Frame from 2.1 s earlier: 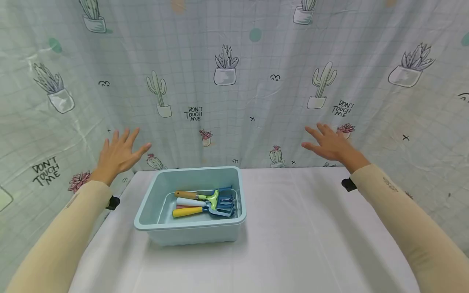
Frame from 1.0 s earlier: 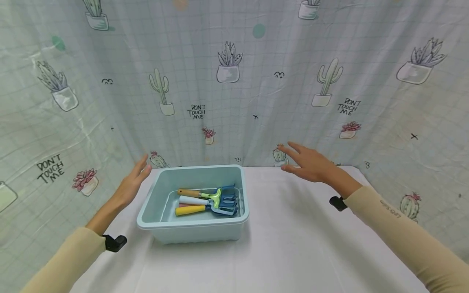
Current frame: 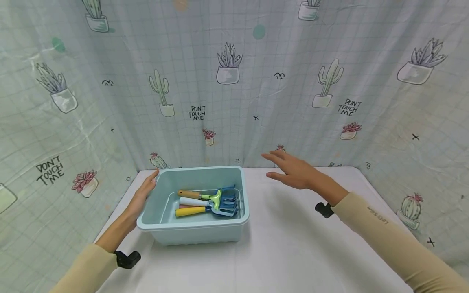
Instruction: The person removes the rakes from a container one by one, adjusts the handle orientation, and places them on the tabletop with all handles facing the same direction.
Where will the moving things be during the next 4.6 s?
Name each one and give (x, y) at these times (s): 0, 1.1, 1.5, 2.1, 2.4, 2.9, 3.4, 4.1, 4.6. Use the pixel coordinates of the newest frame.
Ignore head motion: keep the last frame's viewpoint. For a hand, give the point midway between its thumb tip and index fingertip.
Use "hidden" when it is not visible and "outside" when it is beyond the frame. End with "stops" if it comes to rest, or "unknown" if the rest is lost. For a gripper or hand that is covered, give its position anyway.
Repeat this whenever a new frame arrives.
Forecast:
right hand: (263, 166) (237, 166) (225, 169) (207, 175) (198, 177) (190, 181) (186, 187) (184, 191) (189, 195)

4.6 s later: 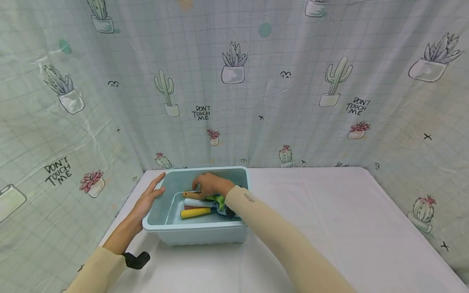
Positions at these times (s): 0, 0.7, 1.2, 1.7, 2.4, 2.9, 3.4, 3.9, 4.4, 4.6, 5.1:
green rake with wooden handle: (207, 197) (207, 197) (205, 194) (204, 189) (206, 177) (225, 168) (249, 166) (273, 166) (292, 169) (298, 171) (309, 178)
right hand: (194, 196) (194, 194) (191, 190) (190, 187) (193, 176) (211, 167) (235, 164) (258, 165) (278, 168) (284, 170) (297, 178)

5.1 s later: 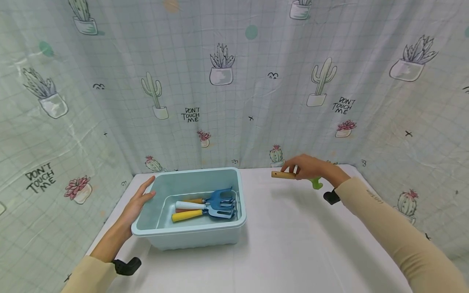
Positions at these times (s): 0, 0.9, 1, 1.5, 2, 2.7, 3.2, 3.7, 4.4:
green rake with wooden handle: (297, 177) (290, 193) stops
right hand: (287, 177) (281, 192) (280, 193) (280, 194) (279, 193) (267, 177) (240, 164) (207, 170) (187, 187)

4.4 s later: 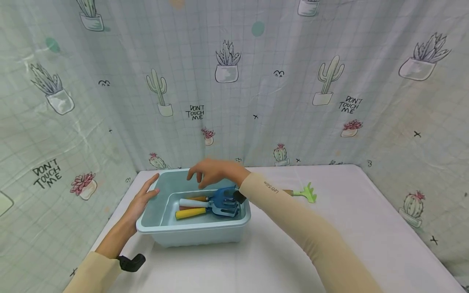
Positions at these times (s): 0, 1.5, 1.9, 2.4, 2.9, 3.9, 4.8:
light blue plastic rake: (208, 204) (207, 205) (206, 204) (201, 203) (199, 197) (201, 189) (208, 171)
right hand: (191, 185) (191, 205) (189, 203) (185, 199) (182, 191) (184, 180) (189, 164)

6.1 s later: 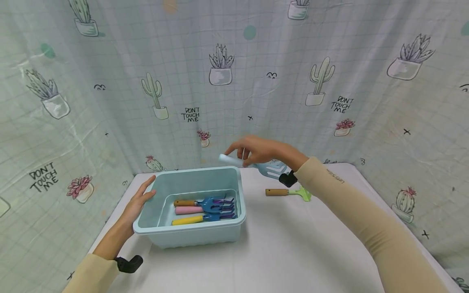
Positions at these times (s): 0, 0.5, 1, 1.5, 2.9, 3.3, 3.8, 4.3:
light blue plastic rake: (254, 165) (271, 170) (286, 179) (292, 192) (293, 214) stops
right hand: (232, 162) (251, 168) (266, 178) (272, 192) (274, 214) (274, 214) (274, 214) (272, 207)

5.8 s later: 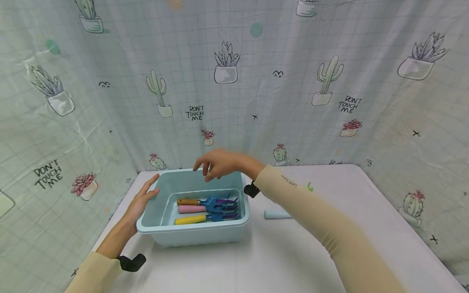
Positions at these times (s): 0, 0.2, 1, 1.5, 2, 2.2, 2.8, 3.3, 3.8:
right hand: (197, 177) (193, 182) (186, 199) (186, 202) (190, 204) (190, 203) (190, 201) (187, 199) (185, 194)

